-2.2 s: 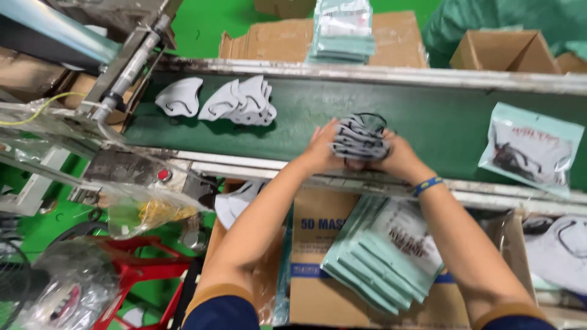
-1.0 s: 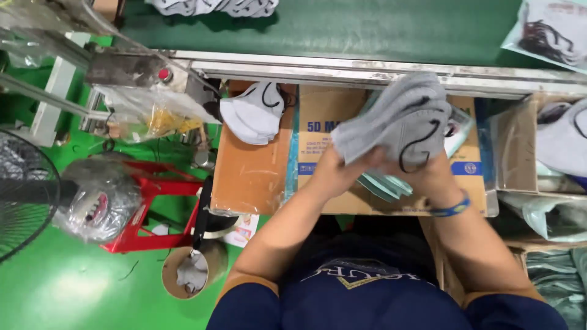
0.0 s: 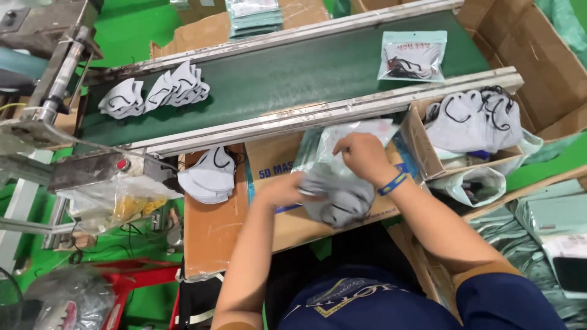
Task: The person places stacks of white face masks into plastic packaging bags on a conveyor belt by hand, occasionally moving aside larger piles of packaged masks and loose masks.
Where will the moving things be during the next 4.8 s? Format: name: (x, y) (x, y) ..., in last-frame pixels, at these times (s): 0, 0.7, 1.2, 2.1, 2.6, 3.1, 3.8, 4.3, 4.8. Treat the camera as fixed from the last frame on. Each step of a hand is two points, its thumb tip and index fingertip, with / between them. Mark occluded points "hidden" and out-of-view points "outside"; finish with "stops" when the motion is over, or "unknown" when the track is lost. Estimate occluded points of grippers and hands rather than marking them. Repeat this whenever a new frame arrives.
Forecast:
stack of white face masks: (336, 197) (322, 164) (327, 192) (364, 240) (361, 233) (401, 63) (394, 51) stops
stack of white face masks: (181, 87) (181, 87) (181, 87) (181, 87) (181, 87) (243, 81) (273, 87) (296, 54) (282, 75)
mint-green plastic mask bag: (356, 147) (362, 145) (347, 166) (355, 239) (358, 227) (400, 54) (398, 49) stops
left hand: (323, 201)/(332, 183) (322, 178)/(319, 164) (301, 199)/(313, 178) (360, 250)/(359, 232) (325, 220)/(319, 214) (257, 103)/(240, 61) (270, 68)/(264, 67) (281, 76)/(277, 47) (275, 90)/(228, 34)
right hand: (343, 150)/(336, 149) (331, 184)/(327, 155) (353, 173)/(340, 170) (339, 237)/(324, 225) (362, 205)/(352, 201) (397, 74)/(400, 71) (266, 122)/(267, 74) (294, 63)/(293, 58) (292, 90)/(291, 77)

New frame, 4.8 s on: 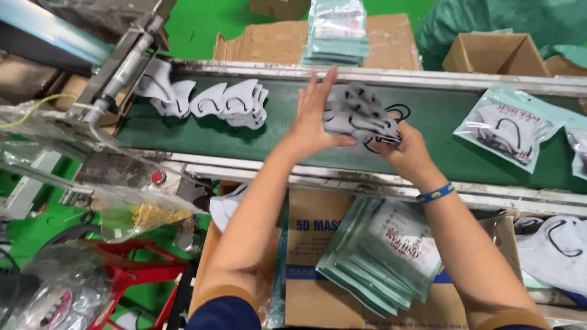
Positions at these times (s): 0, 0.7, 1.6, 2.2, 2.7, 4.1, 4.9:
stack of white face masks: (360, 116) (364, 153) (385, 158) outside (374, 324) (395, 322) outside
mint-green plastic mask bag: (404, 244) (404, 244) (404, 244) (404, 244) (410, 230) (426, 295) outside
left hand: (354, 142)/(325, 69) (349, 161)/(351, 135) (346, 179)/(346, 134) outside/(343, 311) (365, 303)/(365, 268) (369, 289)/(378, 278) outside
right hand: (372, 144)/(375, 128) (365, 180)/(364, 158) (372, 180)/(372, 160) (379, 304)/(377, 278) (397, 259)/(402, 257) (374, 317)/(375, 286) outside

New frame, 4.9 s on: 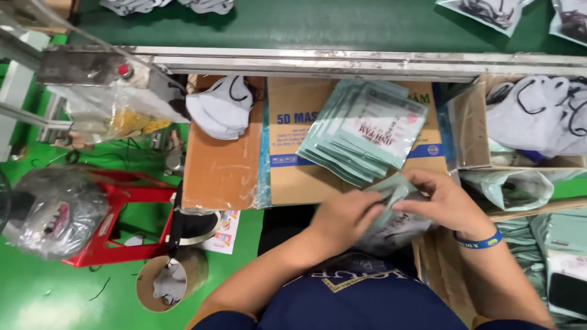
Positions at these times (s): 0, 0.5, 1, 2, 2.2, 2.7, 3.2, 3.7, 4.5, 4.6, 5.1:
stack of white face masks: (396, 225) (393, 210) (495, 22) outside stops
stack of white face masks: (206, 6) (240, 3) (274, 1) (350, 19) outside (344, 38) (298, 156) (282, 187) (306, 149) (298, 164) (355, 194)
mint-green plastic mask bag: (394, 216) (394, 208) (496, 18) outside stops
left hand: (380, 214)/(377, 201) (365, 205)/(360, 200) (309, 37)/outside outside (334, 20)/outside (335, 61)/(341, 25) (283, 150)/(284, 124) (279, 196)/(264, 163) (283, 202)/(269, 156) (293, 191)/(287, 167) (339, 191)/(353, 156)
right hand: (397, 209)/(394, 192) (412, 193)/(411, 188) (512, 55)/(515, 50) (357, 21)/(356, 14) (356, 19)/outside (358, 70)/(353, 34) (322, 146)/(305, 107) (281, 190)/(278, 161) (296, 186)/(290, 168) (296, 194)/(293, 173) (377, 160)/(384, 158)

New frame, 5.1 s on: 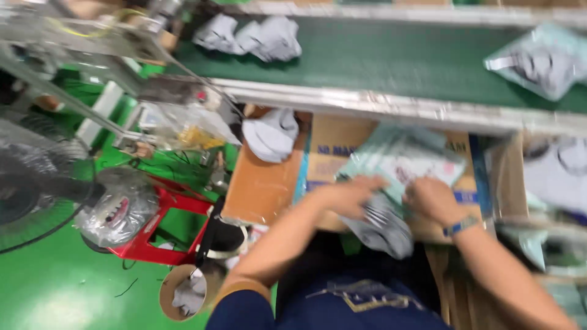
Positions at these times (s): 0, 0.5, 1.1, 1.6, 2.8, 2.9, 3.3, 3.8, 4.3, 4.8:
stack of white face masks: (381, 225) (389, 227) (388, 181) (398, 172) (411, 255) (406, 246) (566, 82) (559, 63) stops
stack of white face masks: (271, 39) (271, 39) (271, 39) (271, 39) (271, 39) (271, 39) (271, 39) (333, 47) (362, 146) (325, 196)
mint-green plastic mask bag: (417, 165) (415, 156) (453, 165) (410, 169) (417, 249) (412, 239) (566, 64) (530, 44) stops
left hand: (365, 219)/(382, 188) (383, 219)/(389, 206) (373, 176)/(377, 165) (377, 183)/(382, 175) (385, 239)/(385, 234) (386, 232)/(381, 227) (363, 116)/(365, 85) (332, 54)/(341, 44) (345, 128)/(335, 104) (309, 189)/(317, 174)
right hand: (405, 197)/(413, 195) (418, 177)/(416, 164) (417, 167)/(417, 154) (379, 203)/(382, 175) (433, 241)/(423, 232) (429, 232)/(423, 221) (537, 103)/(551, 106) (405, 99)/(411, 78) (371, 159)/(370, 140) (340, 190)/(345, 184)

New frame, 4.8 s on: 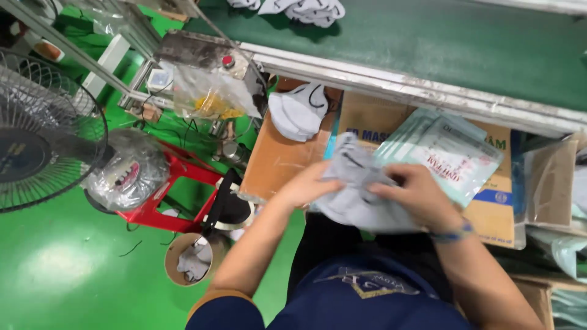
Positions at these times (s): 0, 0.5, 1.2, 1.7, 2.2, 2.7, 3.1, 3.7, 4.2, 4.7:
stack of white face masks: (360, 191) (323, 185) (323, 198) (327, 201) (342, 184) (404, 220) (411, 230) (408, 169) (430, 167) (459, 182)
mint-green plastic mask bag: (456, 160) (456, 160) (456, 160) (456, 160) (456, 160) (449, 164) (448, 154) (490, 164) (453, 157) (459, 177)
left hand: (340, 180)/(349, 165) (316, 203)/(315, 163) (315, 197)/(314, 169) (313, 189)/(312, 169) (340, 211)/(341, 183) (382, 212)/(407, 182) (402, 218)/(408, 206) (397, 165)/(405, 155) (417, 185)/(420, 175) (428, 198)/(437, 192)
right hand: (375, 186)/(381, 180) (333, 210)/(327, 160) (327, 201)/(320, 175) (331, 198)/(326, 182) (339, 217)/(339, 192) (426, 191)/(433, 191) (440, 175)/(441, 171) (451, 160)/(448, 146) (424, 187)/(435, 155) (419, 220)/(429, 185)

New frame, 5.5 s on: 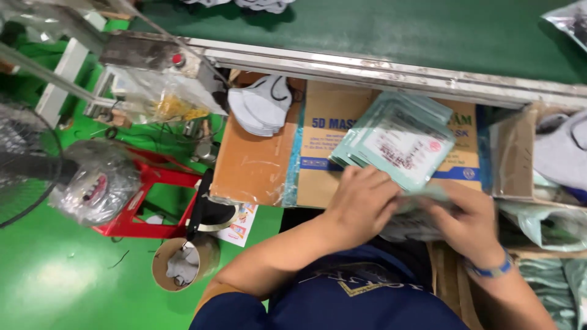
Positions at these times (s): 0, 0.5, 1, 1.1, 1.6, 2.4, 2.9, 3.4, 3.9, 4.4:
stack of white face masks: (413, 220) (469, 147) (533, 63) stops
stack of white face masks: (260, 105) (260, 105) (285, 131) (285, 143) (275, 169) (294, 137) (321, 181) (373, 205) (372, 174) (377, 145)
mint-green plastic mask bag: (415, 213) (472, 135) (532, 55) stops
mint-green plastic mask bag: (405, 147) (405, 147) (405, 147) (405, 147) (405, 147) (405, 147) (405, 147) (405, 137) (405, 131) (406, 139)
left hand: (393, 202)/(395, 192) (322, 122)/(303, 111) (287, 137)/(269, 114) (286, 150)/(275, 127) (266, 177)/(259, 145) (270, 190)/(250, 137) (307, 212)/(305, 182) (359, 207)/(372, 180) (351, 179)/(363, 168) (371, 152)/(372, 141)

